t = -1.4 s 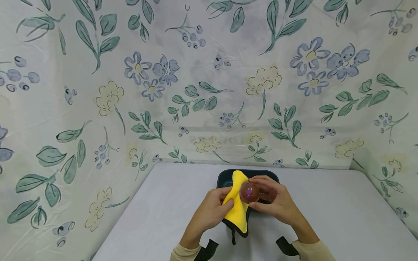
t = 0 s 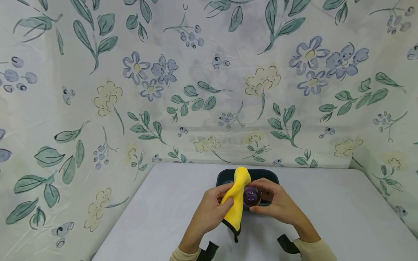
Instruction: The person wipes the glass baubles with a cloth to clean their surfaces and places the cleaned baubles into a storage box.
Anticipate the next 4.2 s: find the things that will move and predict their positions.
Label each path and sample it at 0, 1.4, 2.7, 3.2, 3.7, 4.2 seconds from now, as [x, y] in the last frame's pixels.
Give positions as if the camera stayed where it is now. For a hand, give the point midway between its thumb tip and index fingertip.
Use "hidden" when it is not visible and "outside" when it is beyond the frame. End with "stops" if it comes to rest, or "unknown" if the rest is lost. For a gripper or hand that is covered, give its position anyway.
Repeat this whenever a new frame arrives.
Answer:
purple glass bauble: [251, 196] [248, 193] [251, 194] [250, 200] [247, 204] [248, 205]
right hand: [236, 195] [236, 192] [237, 194] [236, 199] [234, 204] [235, 203]

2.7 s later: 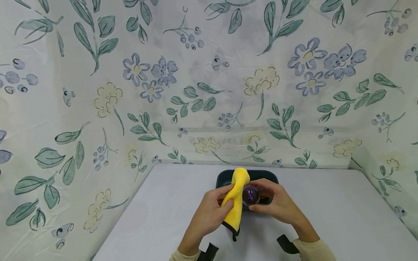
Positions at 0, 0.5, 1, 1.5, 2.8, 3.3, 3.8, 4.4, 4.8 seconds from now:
yellow cloth: [236, 201] [236, 201] [235, 200] [234, 203] [240, 227] [215, 236] [212, 239] stops
purple glass bauble: [251, 194] [250, 200] [247, 204] [248, 205] [261, 191] [261, 184] [258, 176] [248, 173] [242, 172]
left hand: [225, 190] [225, 189] [226, 190] [227, 191] [221, 211] [193, 223] [184, 230] stops
right hand: [237, 194] [236, 199] [234, 204] [235, 203] [249, 190] [250, 184] [248, 177] [238, 172] [232, 171]

